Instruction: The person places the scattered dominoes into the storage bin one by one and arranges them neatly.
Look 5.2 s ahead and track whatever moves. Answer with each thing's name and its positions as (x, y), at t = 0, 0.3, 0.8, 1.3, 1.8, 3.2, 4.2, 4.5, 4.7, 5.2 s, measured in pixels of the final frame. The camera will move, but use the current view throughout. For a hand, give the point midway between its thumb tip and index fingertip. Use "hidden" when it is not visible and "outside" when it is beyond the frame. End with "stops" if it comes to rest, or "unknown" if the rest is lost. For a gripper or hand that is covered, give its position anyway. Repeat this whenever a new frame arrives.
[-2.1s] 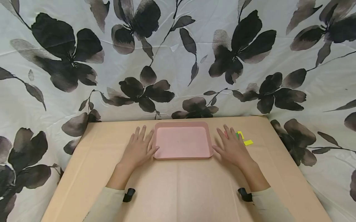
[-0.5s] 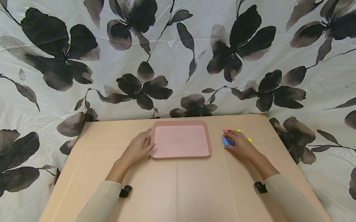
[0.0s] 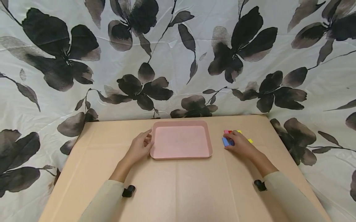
blue domino: (225, 142) (225, 141) (226, 141) (223, 137) (216, 133) (178, 134) (163, 135) (161, 135) stops
right hand: (223, 143) (224, 142) (225, 143) (223, 139) (215, 135) (176, 135) (162, 137) (158, 136) stops

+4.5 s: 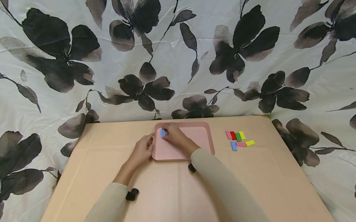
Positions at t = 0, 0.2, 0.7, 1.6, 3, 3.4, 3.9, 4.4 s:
right hand: (161, 135) (160, 133) (159, 134) (162, 130) (213, 129) (228, 137) (232, 145) (231, 145)

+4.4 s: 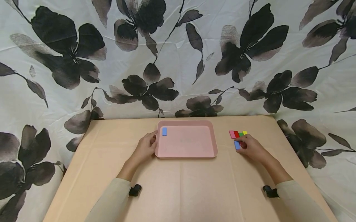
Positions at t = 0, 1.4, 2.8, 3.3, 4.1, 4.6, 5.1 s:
blue domino: (237, 145) (223, 136) (181, 130) (175, 131) (170, 131) stops
right hand: (235, 147) (222, 137) (179, 131) (172, 132) (167, 131) stops

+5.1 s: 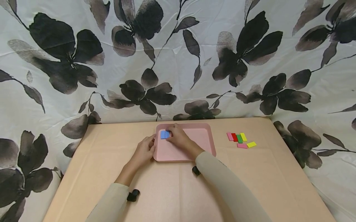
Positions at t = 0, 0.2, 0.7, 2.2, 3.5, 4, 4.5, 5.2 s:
pink domino: (230, 137) (230, 137) (230, 137) hidden (230, 136) (230, 136) (230, 136) (214, 130)
right hand: (164, 135) (165, 135) (165, 136) (211, 136) (229, 137) (229, 138) (229, 137) (212, 132)

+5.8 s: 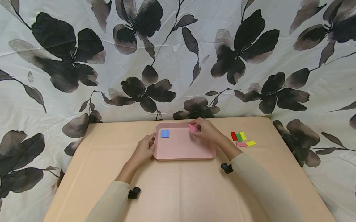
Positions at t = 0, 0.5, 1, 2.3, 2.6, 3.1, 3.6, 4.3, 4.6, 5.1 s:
pink domino: (192, 128) (178, 131) (172, 133) stops
right hand: (190, 130) (176, 131) (170, 135) (168, 134) (168, 134) (168, 134) (171, 132) (189, 130) (201, 132) (225, 137)

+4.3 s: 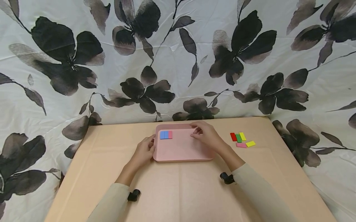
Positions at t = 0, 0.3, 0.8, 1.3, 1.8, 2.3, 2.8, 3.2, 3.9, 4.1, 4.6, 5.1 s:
pink domino: (241, 146) (241, 146) (241, 146) (241, 146) (240, 145) (238, 146) (236, 147) (236, 148) (228, 143) (223, 140) (207, 135) (192, 131)
right hand: (188, 131) (200, 132) (224, 137) (238, 144) (241, 147) (237, 148) (235, 149) (235, 149) (227, 144) (222, 141) (205, 138) (190, 133)

